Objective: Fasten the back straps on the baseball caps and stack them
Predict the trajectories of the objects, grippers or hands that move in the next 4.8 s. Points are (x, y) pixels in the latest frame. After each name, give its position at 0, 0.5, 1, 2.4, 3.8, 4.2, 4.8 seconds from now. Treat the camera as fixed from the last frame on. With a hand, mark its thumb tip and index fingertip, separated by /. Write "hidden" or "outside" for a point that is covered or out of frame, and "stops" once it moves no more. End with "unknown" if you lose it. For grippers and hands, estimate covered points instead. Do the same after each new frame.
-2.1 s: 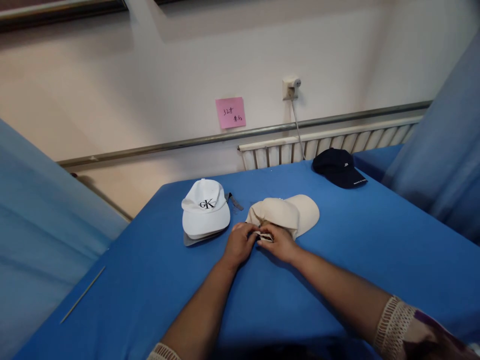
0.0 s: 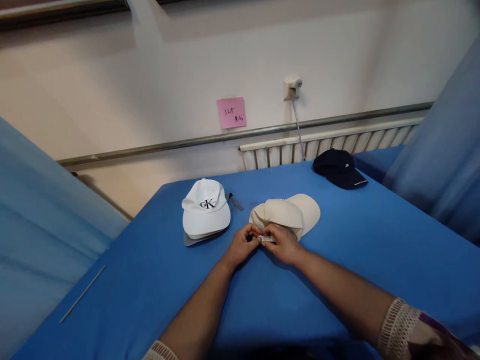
beige baseball cap: (284, 215) (281, 215) (278, 224) (282, 188) (205, 204) stops
navy baseball cap: (338, 168) (338, 168) (338, 168) (338, 168) (338, 168) (338, 166) (289, 208)
left hand: (262, 239)/(261, 236) (238, 226)/(238, 221) (258, 230)/(253, 223) (253, 224)/(259, 219) (187, 225)/(185, 221) (211, 230)/(206, 227) (263, 220)/(261, 214)
right hand: (263, 241)/(261, 236) (271, 238)/(266, 232) (308, 202)/(305, 207) (293, 214)/(296, 209) (343, 191)/(352, 187) (344, 182)/(350, 179) (324, 197)/(326, 192)

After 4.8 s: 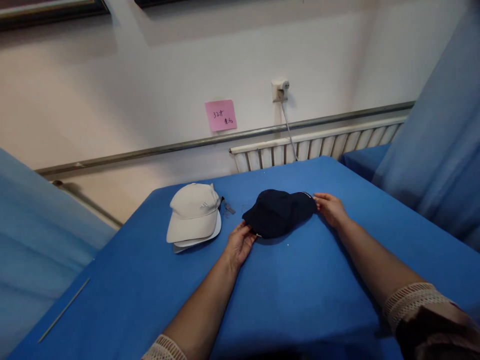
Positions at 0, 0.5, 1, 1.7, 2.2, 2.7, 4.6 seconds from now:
navy baseball cap: (277, 212) (278, 211) (280, 207) (280, 207) (279, 208) (280, 208) (268, 223)
left hand: (254, 225)/(251, 219) (249, 228)/(246, 222) (270, 241)/(273, 231) (253, 241)/(262, 232) (257, 240)/(263, 233) (269, 242)/(270, 237) (248, 225)/(239, 213)
right hand: (314, 199)/(316, 194) (264, 232)/(263, 228) (271, 226)/(269, 226) (270, 227)/(266, 225) (270, 241)/(267, 235) (267, 235)/(271, 238) (292, 204)/(290, 211)

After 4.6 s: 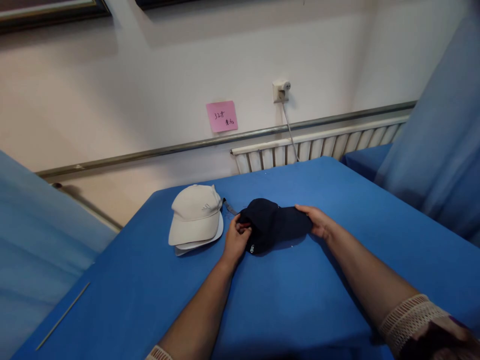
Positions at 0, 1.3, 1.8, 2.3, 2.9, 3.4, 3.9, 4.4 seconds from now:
navy baseball cap: (271, 224) (276, 200) (276, 204) (273, 198) (234, 192) (191, 207) stops
right hand: (295, 205)/(293, 212) (305, 202)/(303, 201) (303, 205)/(301, 203) (300, 207)/(297, 200) (272, 232)/(268, 234) (270, 238)/(268, 236) (276, 231)/(274, 227) (307, 163)/(290, 183)

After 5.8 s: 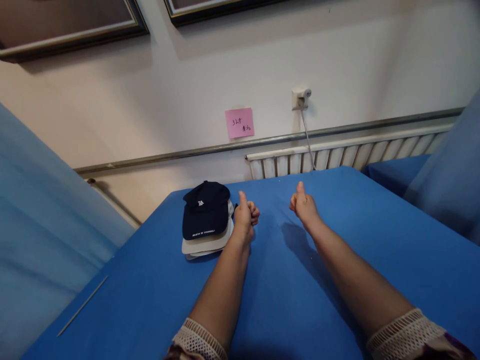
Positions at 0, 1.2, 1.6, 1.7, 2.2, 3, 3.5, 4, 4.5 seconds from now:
navy baseball cap: (205, 209) (209, 201) (285, 218) (288, 236) (283, 225) (266, 217) stops
left hand: (242, 191)/(250, 212) (215, 222)/(212, 227) (245, 212)/(249, 213) (250, 209)/(254, 213) (257, 194)/(255, 191) (274, 253)/(277, 243) (278, 254)/(279, 253) (274, 243)/(274, 243) (276, 245)/(277, 246)
right hand: (301, 183)/(294, 207) (301, 217)/(295, 234) (357, 203)/(338, 208) (353, 204)/(338, 209) (315, 214)/(316, 217) (300, 234)/(294, 235) (290, 249)/(287, 247) (290, 237)/(290, 235) (288, 241)/(288, 239)

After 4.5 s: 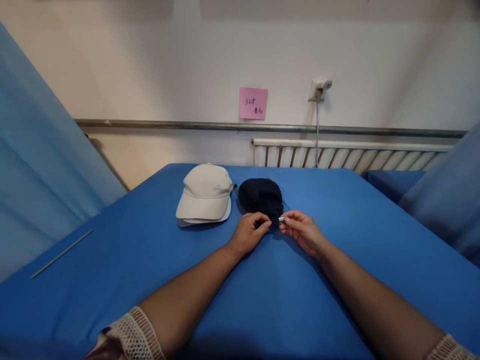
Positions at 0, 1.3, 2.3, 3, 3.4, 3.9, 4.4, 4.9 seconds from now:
right hand: (285, 219)/(283, 218) (281, 222)/(281, 221) (277, 221)/(280, 224) (282, 218)/(286, 220) (281, 222)/(281, 220) (280, 224)/(280, 215) (277, 225)/(277, 221) (275, 224)/(278, 222)

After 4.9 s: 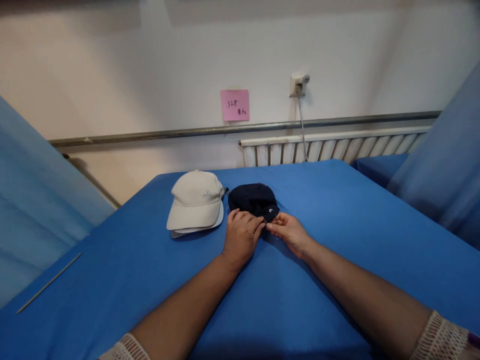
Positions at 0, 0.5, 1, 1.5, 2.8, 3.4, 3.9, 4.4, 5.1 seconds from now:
left hand: (264, 225)/(265, 220) (263, 225)/(262, 218) (261, 223)/(258, 208) (262, 224)/(259, 215) (264, 225)/(260, 217) (263, 225)/(260, 218) (261, 225)/(260, 215) (263, 228)/(264, 217) (263, 227)/(260, 218)
right hand: (266, 226)/(270, 222) (265, 223)/(270, 221) (265, 225)/(270, 223) (266, 226)/(269, 222) (266, 225)/(272, 226) (269, 221)/(270, 225) (275, 215)/(278, 220) (271, 218)/(275, 223) (267, 224)/(268, 222)

